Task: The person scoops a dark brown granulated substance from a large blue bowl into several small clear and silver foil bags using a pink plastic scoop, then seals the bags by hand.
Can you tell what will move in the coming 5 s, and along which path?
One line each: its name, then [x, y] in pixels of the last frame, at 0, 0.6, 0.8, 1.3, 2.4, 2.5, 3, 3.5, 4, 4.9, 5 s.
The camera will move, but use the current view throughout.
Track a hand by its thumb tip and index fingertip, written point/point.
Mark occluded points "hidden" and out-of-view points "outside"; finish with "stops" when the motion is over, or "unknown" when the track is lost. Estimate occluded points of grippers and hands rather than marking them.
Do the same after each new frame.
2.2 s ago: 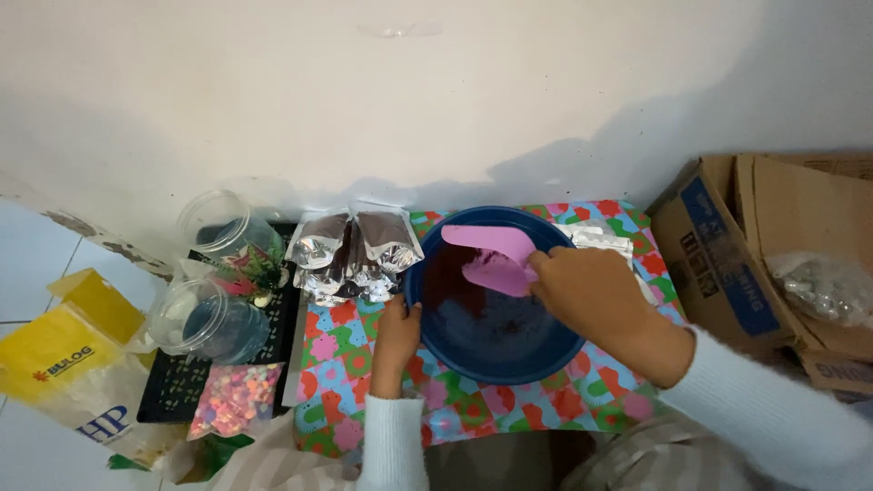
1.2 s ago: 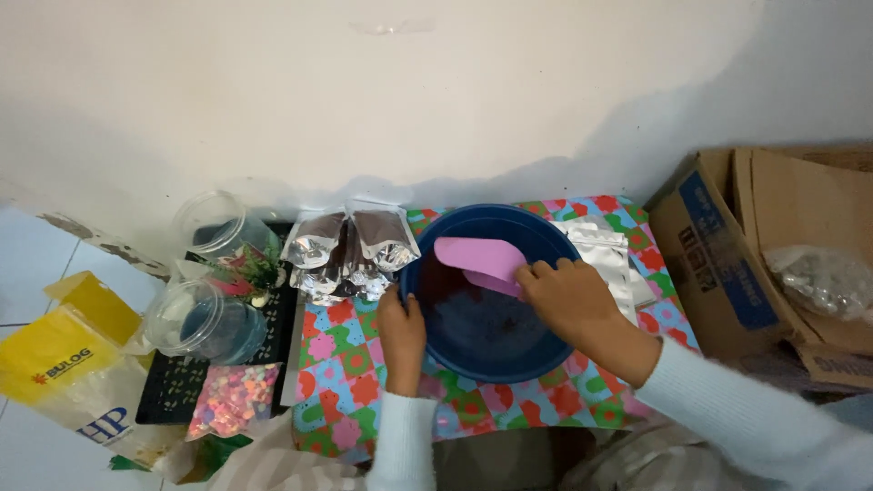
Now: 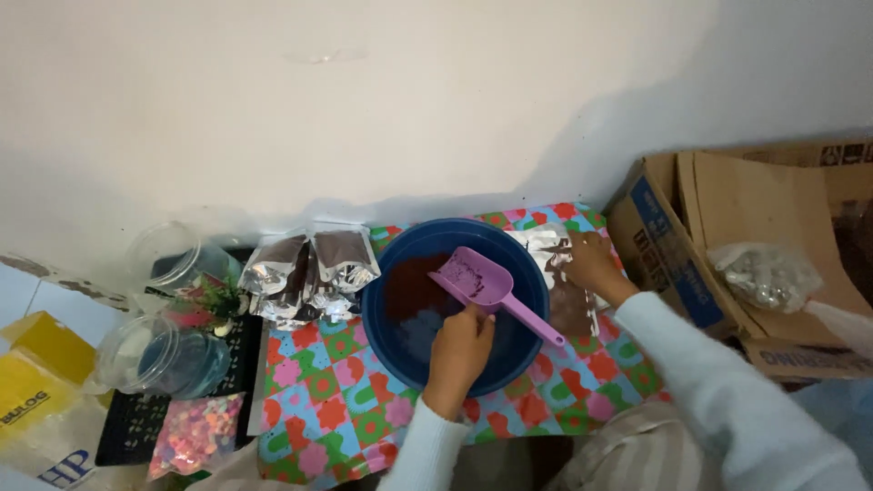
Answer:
clear and silver foil pouch: [567, 284] [570, 265] [559, 263] [394, 294] [368, 303] [363, 311] [367, 335] [366, 339] [401, 335] [413, 271] [416, 274]
left hand: [493, 313]/[492, 323] [477, 304]/[473, 310] [465, 307]/[468, 317] [452, 285]/[459, 288] [432, 296]/[439, 316] [432, 297]/[437, 317] [416, 302]/[421, 332] [394, 327]/[443, 274] [480, 337]/[478, 267] [407, 275]/[401, 272] [406, 274]/[396, 272]
right hand: [561, 266]/[568, 234] [597, 222]/[589, 215] [586, 223]/[584, 220] [463, 287]/[472, 261] [449, 301]/[444, 308] [451, 303]/[444, 308] [431, 311]/[421, 301] [442, 313]/[432, 308] [465, 322]/[453, 318] [492, 254]/[468, 238] [490, 255]/[471, 237]

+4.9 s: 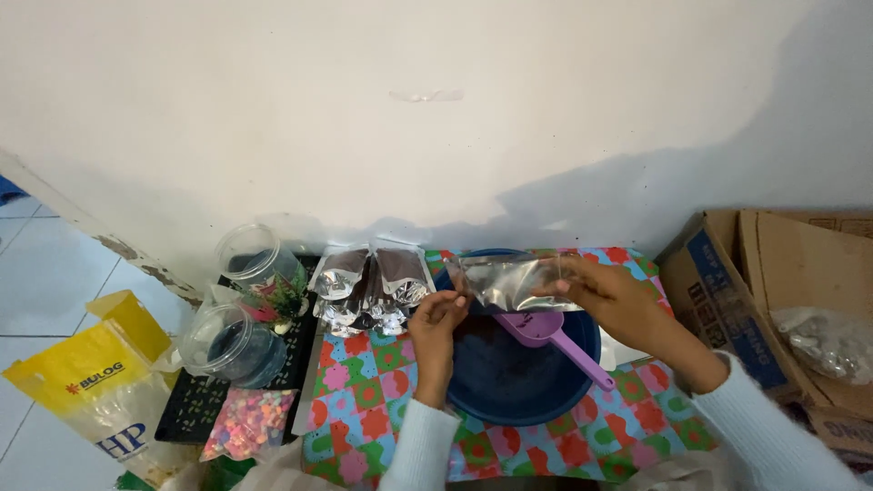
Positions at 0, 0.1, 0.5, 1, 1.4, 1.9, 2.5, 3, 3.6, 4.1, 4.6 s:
clear and silver foil pouch: [510, 284] [512, 287] [517, 295] [516, 299] [518, 299] [521, 306] [521, 306] [515, 304] [513, 303] [512, 316] [522, 322]
left hand: [464, 295]/[457, 293] [464, 294]/[453, 291] [458, 296]/[457, 290] [460, 299]/[465, 298] [463, 309]/[468, 299] [462, 313]/[465, 303] [465, 313]/[464, 299] [462, 307]/[467, 310] [450, 308]/[452, 319] [456, 311]/[455, 321] [462, 318]/[464, 330]
right hand: [558, 283]/[535, 266] [556, 284]/[537, 266] [560, 296]/[540, 274] [571, 292]/[551, 278] [570, 285]/[549, 275] [578, 285]/[554, 279] [579, 284]/[558, 282] [574, 293]/[555, 300] [560, 286]/[539, 285] [554, 335]/[535, 300] [565, 317]/[547, 324]

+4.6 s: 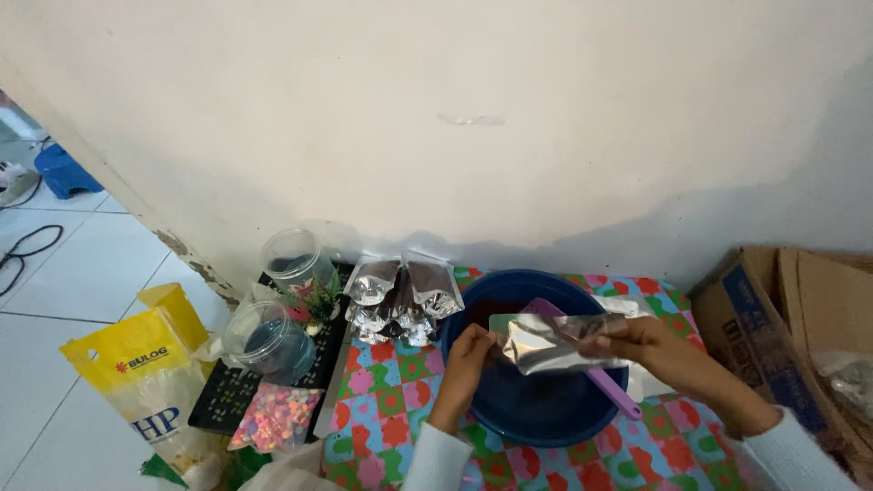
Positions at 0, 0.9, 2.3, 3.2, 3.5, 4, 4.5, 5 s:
clear and silver foil pouch: [551, 342] [545, 329] [546, 320] [506, 343] [543, 338] [515, 334] [502, 330] [515, 323]
left hand: [490, 334]/[491, 346] [480, 319]/[484, 327] [488, 321]/[486, 339] [611, 383]/[566, 310] [574, 350]/[537, 305] [482, 300]/[486, 313] [464, 281]/[465, 302] [511, 310]/[495, 284]
right hand: [596, 340]/[577, 347] [604, 324]/[573, 341] [596, 313]/[567, 311] [558, 352]/[547, 360] [576, 340]/[556, 321] [512, 400]/[508, 353] [521, 367]/[513, 373] [529, 357]/[509, 362]

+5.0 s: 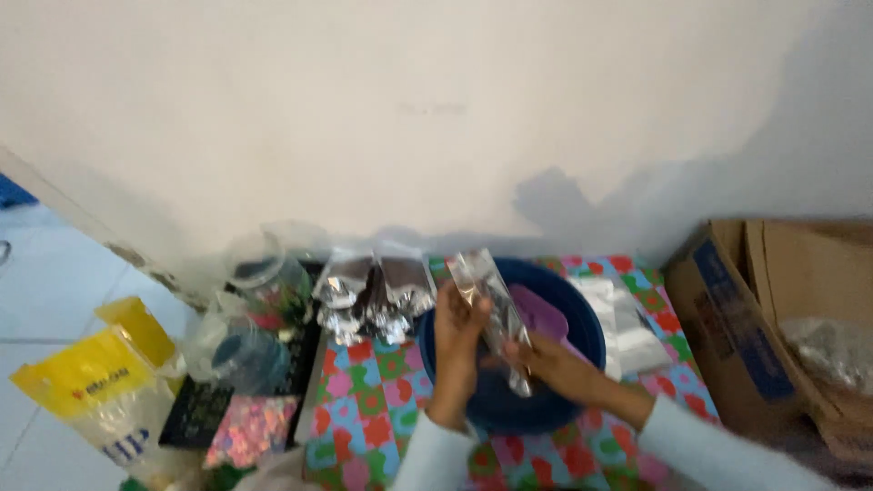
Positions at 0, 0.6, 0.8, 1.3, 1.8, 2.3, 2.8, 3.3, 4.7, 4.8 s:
pink plastic scoop: [543, 316] [543, 316] [543, 316] [538, 313] [518, 320] [591, 288] [591, 301] [591, 303] [580, 320] [562, 346]
clear and silver foil pouch: [491, 314] [466, 325] [458, 323] [433, 310] [449, 314] [480, 314] [494, 318] [497, 319] [462, 309] [455, 306]
left hand: [485, 302]/[468, 275] [445, 293]/[423, 288] [454, 296]/[426, 288] [452, 314]/[407, 274] [478, 329]/[432, 283] [503, 332]/[460, 284] [515, 338]/[476, 287] [516, 340]/[478, 288] [490, 325]/[434, 282] [486, 325]/[428, 282]
right hand: [507, 347]/[488, 352] [487, 393]/[480, 352] [483, 402]/[486, 357] [584, 360]/[579, 327] [552, 345]/[552, 334] [647, 329]/[637, 313] [650, 348]/[656, 306] [647, 345]/[656, 308] [613, 348]/[632, 337] [588, 365]/[601, 366]

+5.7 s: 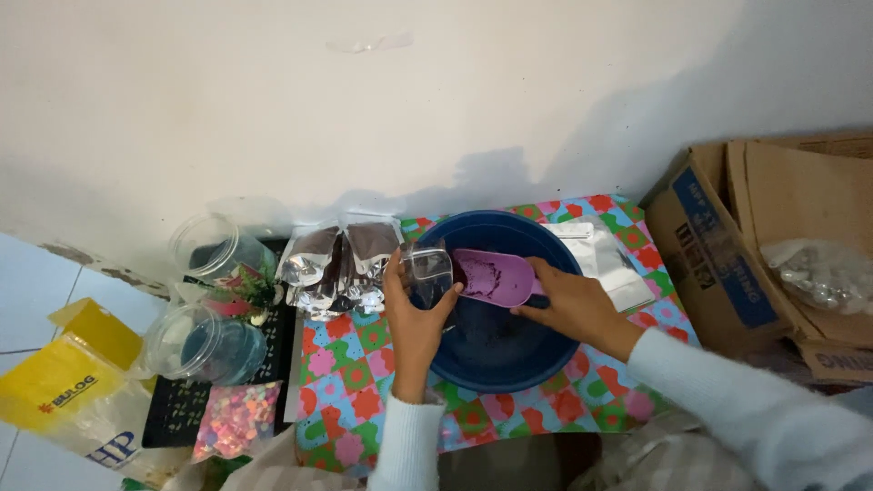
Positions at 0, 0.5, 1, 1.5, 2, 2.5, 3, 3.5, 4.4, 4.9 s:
pink plastic scoop: [496, 278] [539, 260] [555, 251] [563, 240] [555, 240] [551, 239] [549, 242] [536, 247] [489, 272] [507, 269]
clear and silver foil pouch: [426, 274] [441, 276] [448, 277] [466, 282] [469, 283] [470, 284] [472, 283] [473, 283] [410, 273] [419, 273]
left hand: [462, 287]/[397, 250] [476, 292]/[412, 248] [481, 296]/[422, 250] [490, 302]/[450, 248] [494, 306]/[455, 249] [494, 307]/[454, 249] [497, 306]/[456, 248] [496, 303]/[456, 249] [443, 281]/[380, 255] [450, 286]/[389, 255]
right hand: [510, 309]/[523, 262] [566, 301]/[579, 249] [590, 297]/[596, 231] [618, 275]/[604, 199] [611, 262]/[578, 191] [613, 266]/[572, 189] [610, 264]/[565, 196] [579, 266]/[538, 219] [508, 301]/[516, 254] [530, 301]/[535, 248]

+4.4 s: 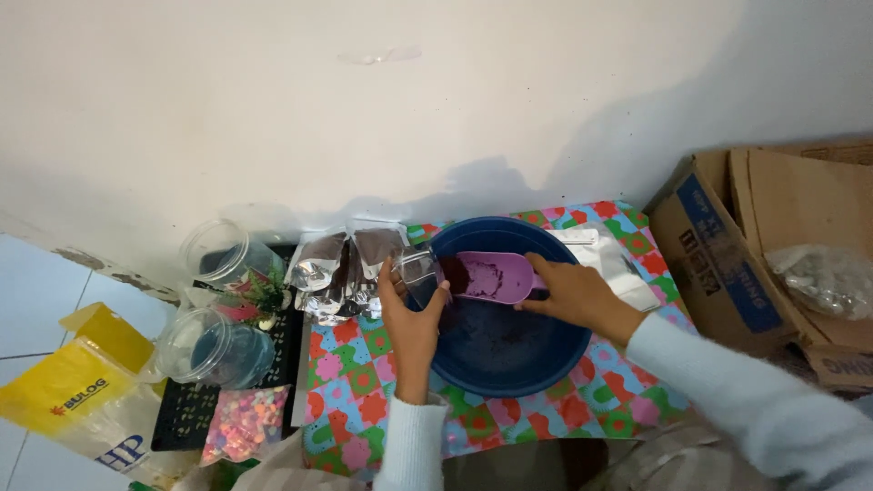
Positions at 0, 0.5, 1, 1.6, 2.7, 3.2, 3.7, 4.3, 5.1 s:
pink plastic scoop: [495, 277] [513, 273] [530, 263] [555, 235] [553, 243] [542, 243] [528, 253] [531, 216] [543, 280]
clear and silver foil pouch: [417, 277] [426, 277] [429, 277] [452, 281] [470, 289] [470, 289] [472, 289] [456, 285] [423, 277]
left hand: [450, 285]/[388, 260] [456, 290]/[396, 260] [457, 289]/[398, 259] [479, 301]/[429, 254] [493, 308]/[457, 254] [493, 308]/[456, 254] [494, 309]/[455, 255] [479, 303]/[436, 254] [456, 288]/[394, 261]
right hand: [514, 305]/[521, 259] [536, 305]/[540, 253] [564, 297]/[564, 248] [599, 271]/[596, 207] [613, 267]/[574, 192] [598, 269]/[551, 190] [577, 270]/[531, 215] [578, 257]/[556, 163] [550, 295]/[589, 296]

